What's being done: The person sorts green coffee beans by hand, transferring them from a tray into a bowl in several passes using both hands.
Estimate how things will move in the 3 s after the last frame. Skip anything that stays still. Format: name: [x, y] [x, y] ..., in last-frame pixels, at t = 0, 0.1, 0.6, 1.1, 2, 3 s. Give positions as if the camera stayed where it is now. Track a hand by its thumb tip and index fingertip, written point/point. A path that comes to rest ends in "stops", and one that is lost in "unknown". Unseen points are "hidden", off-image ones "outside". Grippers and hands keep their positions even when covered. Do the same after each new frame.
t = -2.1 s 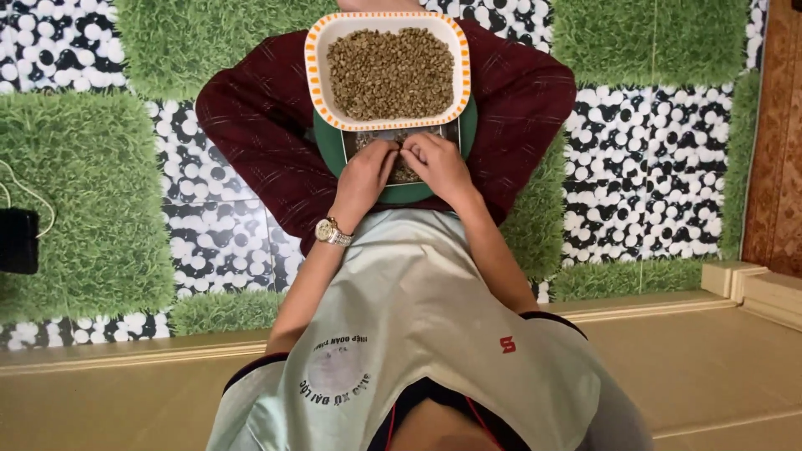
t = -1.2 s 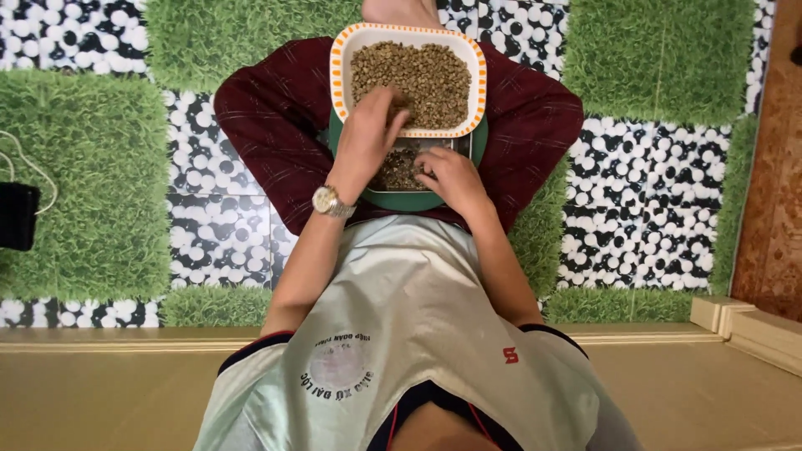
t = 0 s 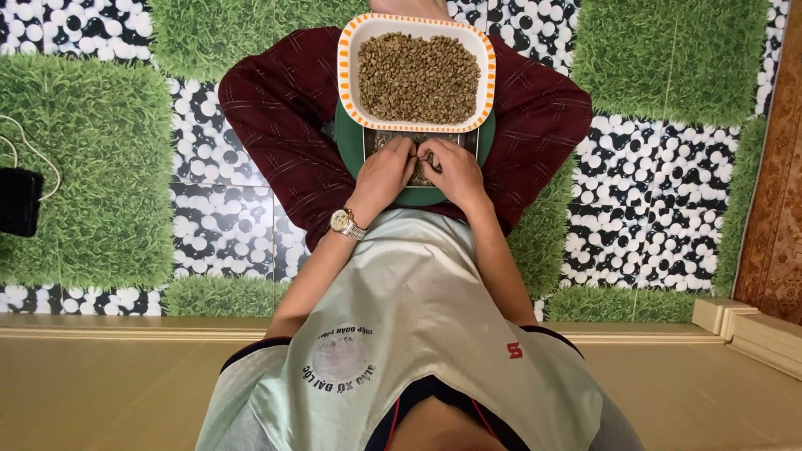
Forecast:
green coffee beans: [419, 168] [418, 168] [420, 170] [435, 164] [412, 168] [412, 171]
right hand: [426, 161]/[422, 155] [426, 160]/[422, 154] [427, 160]/[424, 154] [442, 112]/[449, 105] [422, 166]/[424, 162] [421, 165]/[424, 164]

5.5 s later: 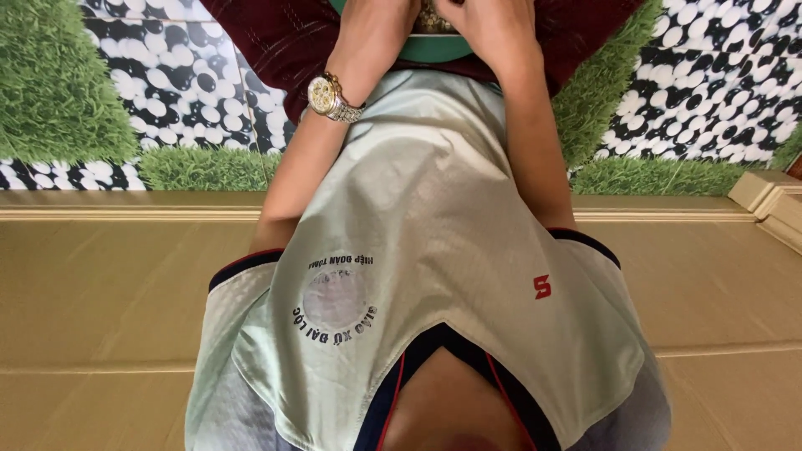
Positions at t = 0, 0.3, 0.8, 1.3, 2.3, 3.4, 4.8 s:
green coffee beans: [430, 18] [431, 32] [434, 19] [461, 27] [473, 10] [434, 14] [432, 25]
left hand: [415, 11]/outside [416, 13]/outside [420, 5]/outside outside [434, 9]/[434, 6] [408, 5]/outside [426, 21]/outside
right hand: [437, 5]/[456, 8] [443, 17]/[446, 12] [444, 7]/[448, 1] outside unknown

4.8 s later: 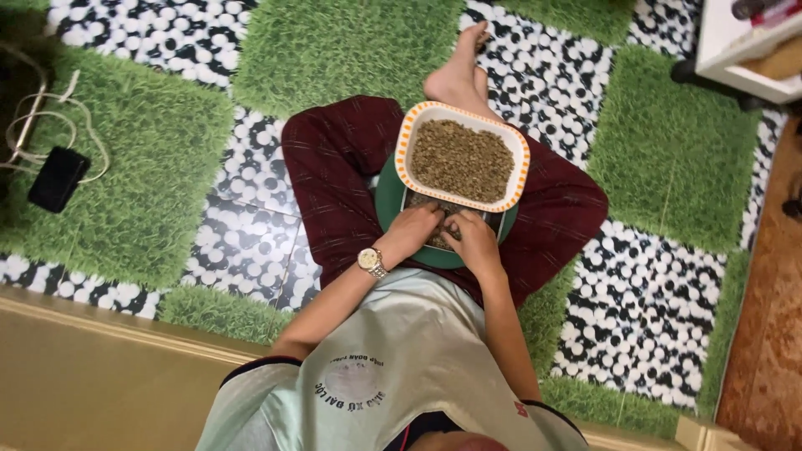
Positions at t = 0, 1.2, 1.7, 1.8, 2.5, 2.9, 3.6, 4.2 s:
left hand: [435, 232]/[439, 219] [442, 225]/[441, 224] [445, 226]/[436, 224] [439, 226]/[433, 227] [425, 229]/[420, 231] [438, 198]/[431, 200] [441, 231]/[438, 224] [435, 229]/[441, 230]
right hand: [447, 235]/[450, 228] [451, 231]/[453, 230] [450, 226]/[450, 225] [446, 228]/[445, 225] [435, 235]/[437, 232] [456, 210]/[461, 209] [450, 244]/[452, 231] [448, 243]/[450, 238]

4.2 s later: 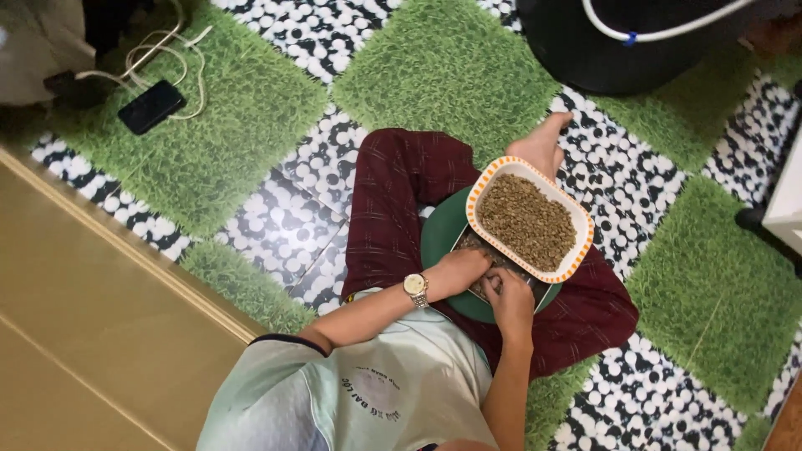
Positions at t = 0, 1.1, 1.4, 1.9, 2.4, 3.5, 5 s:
green coffee beans: [484, 282] [486, 268] [491, 266] [495, 267] [496, 266] [498, 267] [491, 264]
left hand: [477, 266]/[482, 268] [484, 255]/[485, 258] [493, 257]/[490, 256] [498, 253]/[495, 255] [504, 252]/[495, 254] [501, 253]/[492, 251] [484, 254]/[489, 252]
right hand: [486, 283]/[489, 279] [495, 265]/[497, 262] [506, 260]/[503, 259] [510, 260]/[506, 260] [509, 260]/[507, 260] [506, 260]/[507, 258] [499, 261]/[501, 260]

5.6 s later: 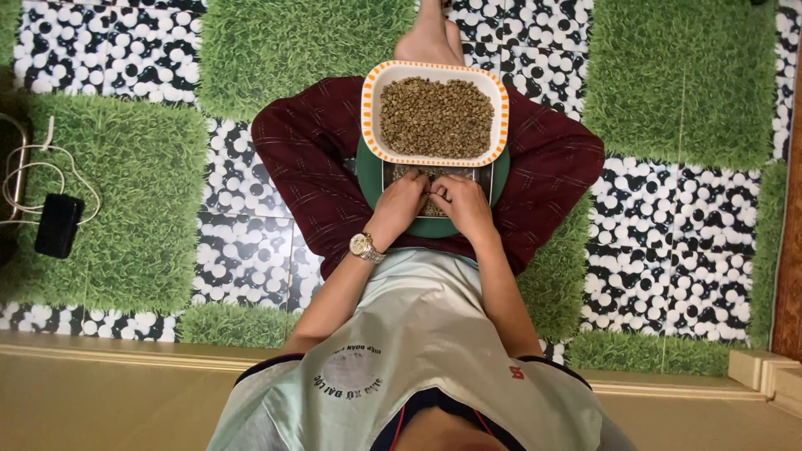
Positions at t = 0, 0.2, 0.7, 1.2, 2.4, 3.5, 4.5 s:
green coffee beans: [429, 202] [428, 201] [432, 201] [433, 202] [444, 200] [450, 193] [435, 207]
left hand: [422, 197]/[423, 192] [422, 197]/[423, 190] [430, 196]/[428, 190] [422, 195]/[424, 189] [426, 174]/[425, 175] [418, 196]/[418, 194] [433, 201]/[432, 196]
right hand: [436, 197]/[435, 193] [437, 197]/[434, 192] [440, 197]/[438, 192] [437, 194]/[437, 190] [456, 148]/[455, 146] [468, 198]/[460, 202] [430, 203]/[436, 197]

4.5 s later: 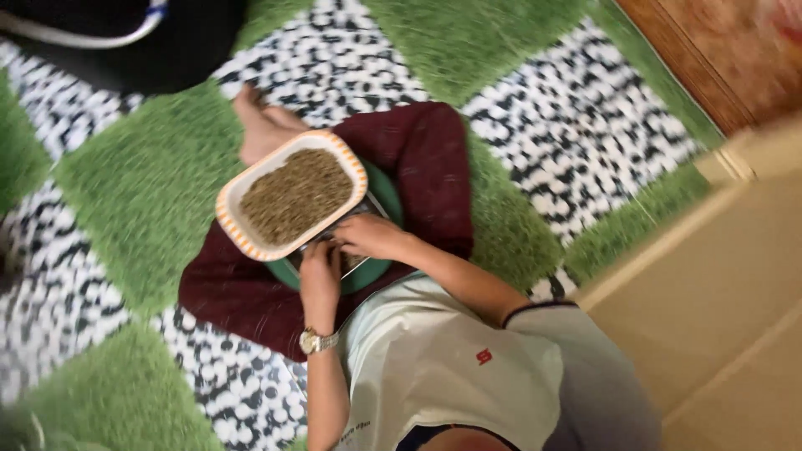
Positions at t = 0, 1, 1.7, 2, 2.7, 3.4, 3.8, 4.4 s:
left hand: [339, 251]/[337, 248] [337, 249]/[331, 248] [334, 253]/[330, 247] [332, 250]/[329, 245] [304, 231]/[295, 222] [346, 248]/[334, 235] [337, 243]/[334, 241] [334, 243]/[331, 245]
right hand: [345, 251]/[346, 242] [342, 243]/[344, 241] [340, 241]/[341, 242] [338, 242]/[338, 242] [331, 226]/[323, 224] [347, 241]/[339, 230] [344, 237]/[340, 231] [338, 233]/[335, 231]

